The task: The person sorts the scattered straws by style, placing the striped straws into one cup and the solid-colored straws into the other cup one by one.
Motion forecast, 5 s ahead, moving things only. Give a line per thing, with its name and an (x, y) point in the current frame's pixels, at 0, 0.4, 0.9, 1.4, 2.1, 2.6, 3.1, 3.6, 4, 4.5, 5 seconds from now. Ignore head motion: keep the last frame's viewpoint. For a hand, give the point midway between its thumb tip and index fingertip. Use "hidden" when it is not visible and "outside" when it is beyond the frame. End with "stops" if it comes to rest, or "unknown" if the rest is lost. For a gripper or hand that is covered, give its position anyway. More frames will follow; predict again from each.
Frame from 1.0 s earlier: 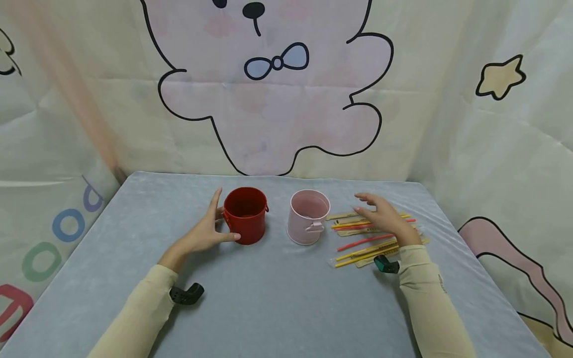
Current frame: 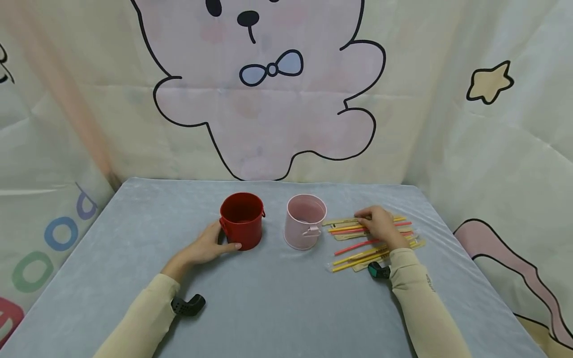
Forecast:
tan paper-wrapped straw: (358, 220) (361, 220) (366, 197) (381, 174) (360, 166) (302, 171) (270, 182) (262, 199) stops
right hand: (361, 219) (362, 220) (372, 199) (377, 181) (355, 170) (300, 173) (268, 183) (264, 190) (294, 178) (351, 185) (367, 194)

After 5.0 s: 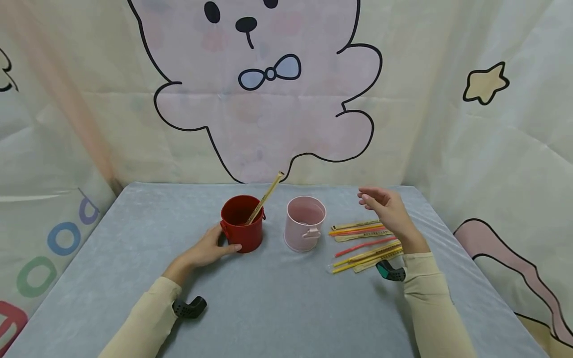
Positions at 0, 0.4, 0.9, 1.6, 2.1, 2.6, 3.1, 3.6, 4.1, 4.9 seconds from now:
tan paper-wrapped straw: (366, 224) (366, 224) (366, 224) (366, 224) (365, 224) (366, 227) (367, 223) (368, 206) (370, 187) (365, 156)
right hand: (366, 194) (368, 203) (367, 211) (370, 220) (370, 224) (369, 228) (370, 226) (372, 207) (373, 189) (359, 162)

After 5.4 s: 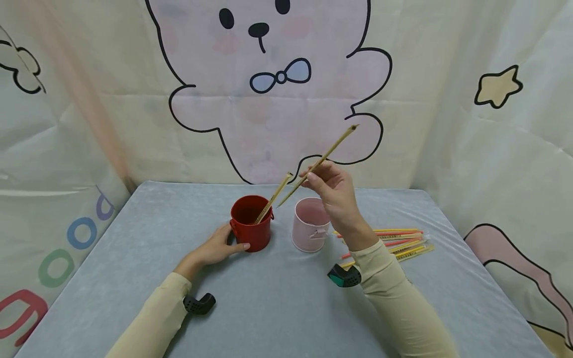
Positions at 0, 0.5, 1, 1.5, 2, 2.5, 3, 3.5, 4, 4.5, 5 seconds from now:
tan paper-wrapped straw: (317, 166) (282, 187) (277, 192) (271, 195) stops
right hand: (310, 174) (283, 192) (277, 201) (279, 196) (303, 201) (333, 202) (367, 201) (376, 212) (381, 235) stops

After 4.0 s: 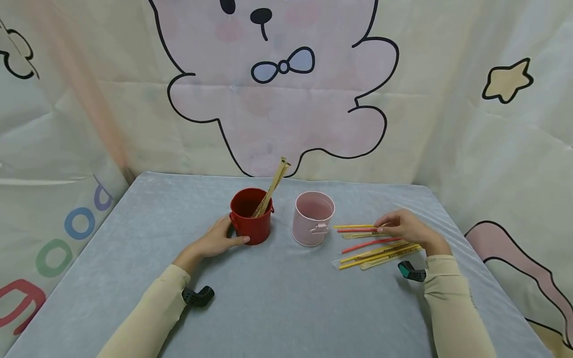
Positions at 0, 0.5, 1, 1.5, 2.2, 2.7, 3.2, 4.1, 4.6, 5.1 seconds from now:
tan paper-wrapped straw: (381, 235) (381, 235) (379, 233) (381, 216) (376, 200) (370, 191) (368, 171) (329, 159) (292, 174) (279, 184)
right hand: (382, 231) (384, 236) (383, 235) (386, 220) (382, 203) (376, 194) (369, 177) (331, 163) (299, 170) (283, 187)

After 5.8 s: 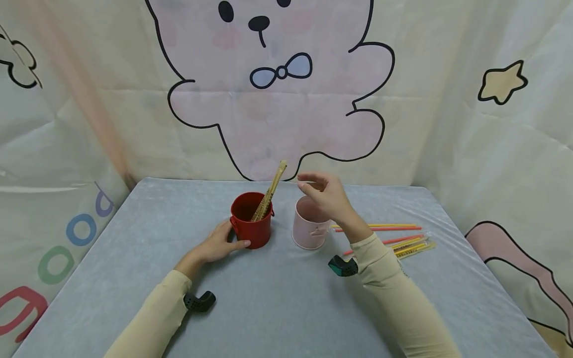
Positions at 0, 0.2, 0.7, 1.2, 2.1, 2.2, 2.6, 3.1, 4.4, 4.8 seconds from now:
tan paper-wrapped straw: (397, 250) (397, 250) (397, 250) (397, 250) (397, 250) (397, 250) (397, 250) (383, 252) (385, 241) (384, 231)
right hand: (303, 181) (306, 183) (320, 195) (339, 201) (383, 224) (386, 229) (393, 246) (395, 253) (393, 245) (394, 233)

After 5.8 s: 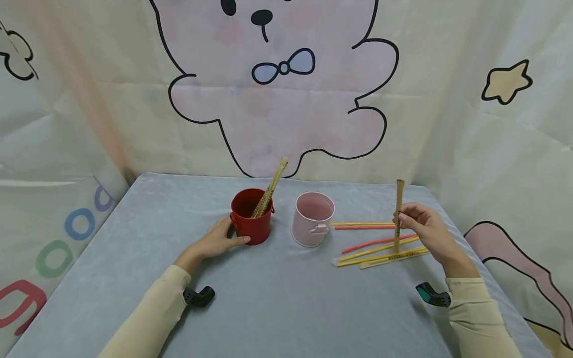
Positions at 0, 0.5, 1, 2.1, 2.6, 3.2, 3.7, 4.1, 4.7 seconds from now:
tan paper-wrapped straw: (398, 216) (407, 209) (415, 202) (381, 165) (351, 160) (321, 163) (292, 177) (285, 183) (274, 195)
right hand: (403, 217) (414, 207) (424, 199) (388, 161) (358, 156) (329, 160) (301, 174) (292, 180) (289, 186)

